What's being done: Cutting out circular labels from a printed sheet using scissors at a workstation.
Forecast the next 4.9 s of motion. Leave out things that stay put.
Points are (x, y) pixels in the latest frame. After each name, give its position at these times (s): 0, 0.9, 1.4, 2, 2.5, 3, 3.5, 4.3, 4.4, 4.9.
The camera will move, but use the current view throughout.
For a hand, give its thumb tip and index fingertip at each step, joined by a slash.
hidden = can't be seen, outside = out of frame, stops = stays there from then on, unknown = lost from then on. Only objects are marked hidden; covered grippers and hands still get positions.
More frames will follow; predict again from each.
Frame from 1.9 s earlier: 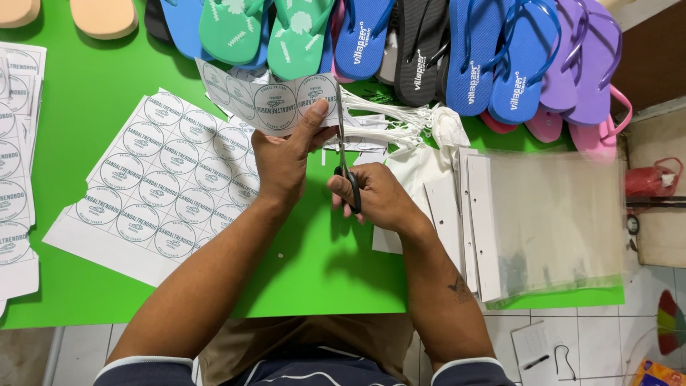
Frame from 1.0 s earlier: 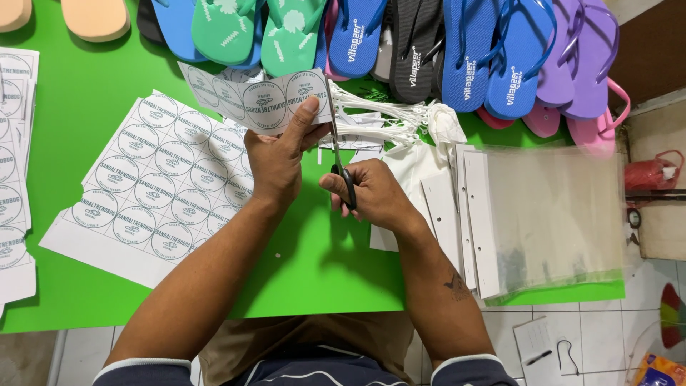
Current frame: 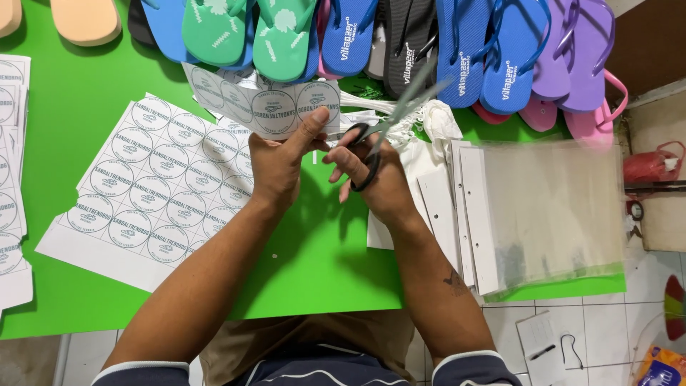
black-handled scissors: (388, 124) (440, 115) (334, 162) (334, 157) (334, 154) (333, 153) stops
strip of printed round labels: (264, 105) (286, 92) (259, 85) (293, 101) (293, 101) (287, 100) (285, 99) (280, 98) stops
left hand: (325, 113)/(310, 102) (314, 109)/(315, 120) (291, 97)/(290, 96) (317, 111)/(314, 113) (316, 113)/(312, 113) (317, 112)/(313, 111) (317, 109)/(312, 107) (315, 106)/(309, 103) stops
right hand: (338, 146)/(341, 146) (392, 117)/(383, 122) (324, 181)/(323, 215) (321, 177)/(322, 212) (319, 174)/(322, 210) (318, 172)/(322, 211) stops

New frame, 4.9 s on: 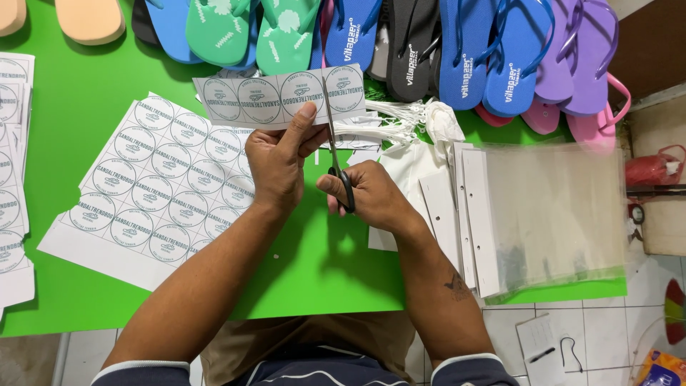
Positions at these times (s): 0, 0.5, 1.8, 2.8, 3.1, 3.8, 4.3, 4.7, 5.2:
black-handled scissors: (333, 150) (331, 150) (334, 151) (332, 156) (323, 163) (417, 112) (446, 108) (450, 107) (339, 153)
strip of printed round labels: (280, 96) (278, 97) (282, 101) (281, 104) (281, 106) (264, 88) (365, 131) (354, 132) (328, 193)
single round label: hidden hidden hidden hidden hidden hidden (313, 132) (308, 128) (258, 85)
left hand: (317, 105)/(312, 103) (313, 105)/(309, 104) (316, 112)/(310, 110) (314, 113)/(307, 108) (312, 108)/(296, 102) (312, 110)/(311, 118) (318, 122)/(307, 108) (297, 128)/(280, 85) (256, 88)/(254, 96)
right hand: (316, 174)/(330, 210) (312, 177)/(328, 211) (314, 175)/(330, 206) (315, 177)/(334, 213) (312, 190)/(332, 226) (377, 127)/(365, 154) (390, 123)/(409, 128) (381, 129)/(402, 131) (342, 192)/(352, 178)

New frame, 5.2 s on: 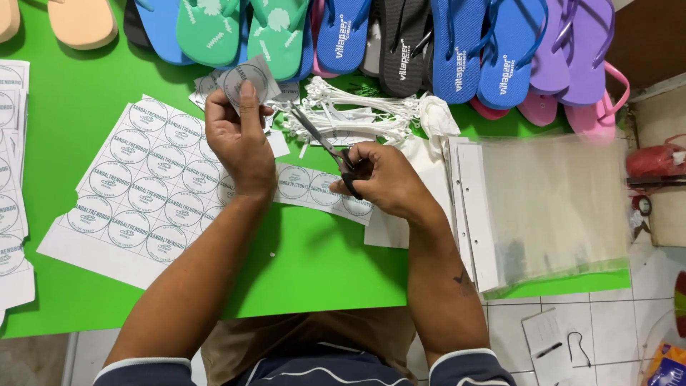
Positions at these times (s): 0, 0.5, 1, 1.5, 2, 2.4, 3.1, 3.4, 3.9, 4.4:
black-handled scissors: (331, 150) (418, 105) (429, 108) (406, 98) (347, 137) (328, 151) stops
single round label: (248, 84) (315, 113) (335, 136) (346, 136) (296, 97) (291, 96) (298, 100) stops
left hand: (245, 87)/(244, 95) (312, 110)/(306, 122) (342, 132)/(330, 139) (356, 147)/(347, 149) (309, 107)/(305, 115) (304, 101)/(302, 107) (313, 107)/(310, 115) stops
right hand: (335, 189)/(345, 175) (390, 128)/(362, 126) (355, 131)/(388, 118) (367, 120)/(397, 114) (326, 152)/(326, 183) (313, 171)/(320, 198) stops

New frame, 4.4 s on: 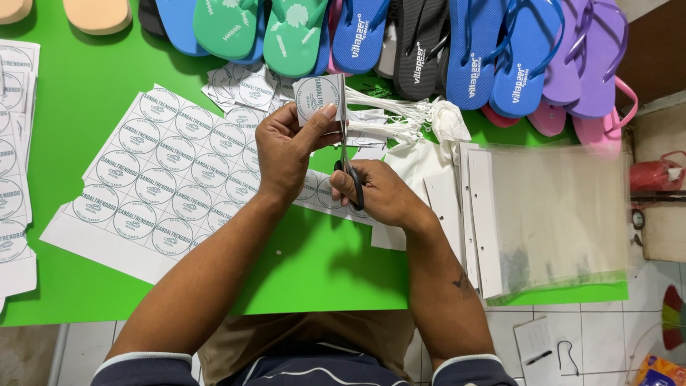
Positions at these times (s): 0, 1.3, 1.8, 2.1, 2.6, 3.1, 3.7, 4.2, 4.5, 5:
black-handled scissors: (344, 151) (340, 151) (337, 151) (337, 152) (338, 150) (337, 151) (338, 150) (349, 144) (410, 120) (394, 106)
single round label: (318, 100) (312, 102) (306, 102) (306, 102) (305, 101) (304, 101) (304, 101) (308, 103) (328, 116) (343, 132)
left hand: (335, 107)/(328, 114) (320, 95)/(318, 106) (317, 94)/(313, 109) (316, 94)/(312, 110) (315, 94)/(311, 110) (314, 93)/(310, 110) (314, 93)/(310, 109) (318, 97)/(314, 111) (338, 111)/(328, 118) (342, 114)/(345, 113)
right hand: (329, 168)/(336, 198) (326, 172)/(337, 200) (323, 175)/(336, 202) (323, 175)/(337, 201) (322, 174)/(337, 201) (320, 173)/(336, 200) (319, 175)/(337, 201) (333, 160)/(341, 196) (361, 135)/(362, 137) (363, 136)/(389, 126)

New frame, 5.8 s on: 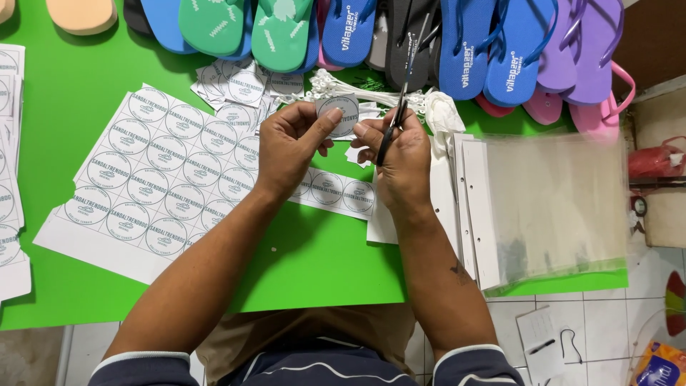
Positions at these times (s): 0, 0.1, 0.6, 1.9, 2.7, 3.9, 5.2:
black-handled scissors: (404, 91) (402, 91) (353, 127) (339, 144) (340, 145) (424, 99) (408, 89)
single round label: (338, 117) (337, 118) (316, 114) (313, 115) (309, 116) (344, 110) (353, 128)
left hand: (338, 113)/(330, 125) (336, 111)/(329, 123) (321, 105)/(315, 112) (318, 107)/(312, 115) (315, 106)/(308, 113) (292, 88)/(315, 90) (358, 157)/(350, 148)
right hand: (358, 124)/(384, 118) (357, 124)/(383, 118) (338, 145)/(329, 173) (321, 165)/(330, 197) (324, 170)/(338, 199) (362, 124)/(392, 116) (370, 116)/(401, 111)

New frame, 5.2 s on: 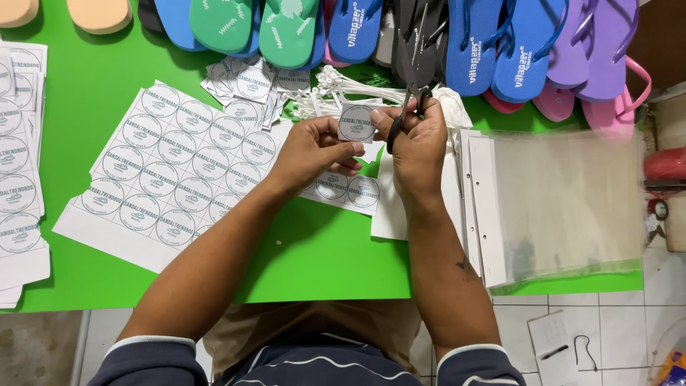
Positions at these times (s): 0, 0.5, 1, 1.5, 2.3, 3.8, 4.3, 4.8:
black-handled scissors: (412, 84) (407, 84) (408, 83) (405, 85) (413, 81) (454, 88) (447, 83) (443, 103)
strip of printed round labels: (332, 187) (332, 187) (332, 187) (332, 187) (334, 186) (347, 101) (332, 102) (324, 96)
single round label: (357, 122) (353, 125) (253, 71) (248, 78) hidden hidden hidden hidden
large sheet of printed round labels: (164, 179) (164, 179) (138, 186) (130, 190) (141, 188) stops
left hand: (361, 151)/(354, 142) (356, 132)/(350, 130) (252, 70)/(247, 96) (258, 65)/(241, 75) (353, 210)/(353, 165) (349, 116)/(345, 123) (351, 110)/(351, 133) (340, 111)/(335, 115)
right hand: (374, 110)/(405, 106) (371, 112)/(401, 106) (375, 114)/(405, 109) (373, 114)/(403, 111) (378, 109)/(407, 105) (404, 99)/(429, 104) (395, 103)/(422, 102) (397, 101)/(384, 112)

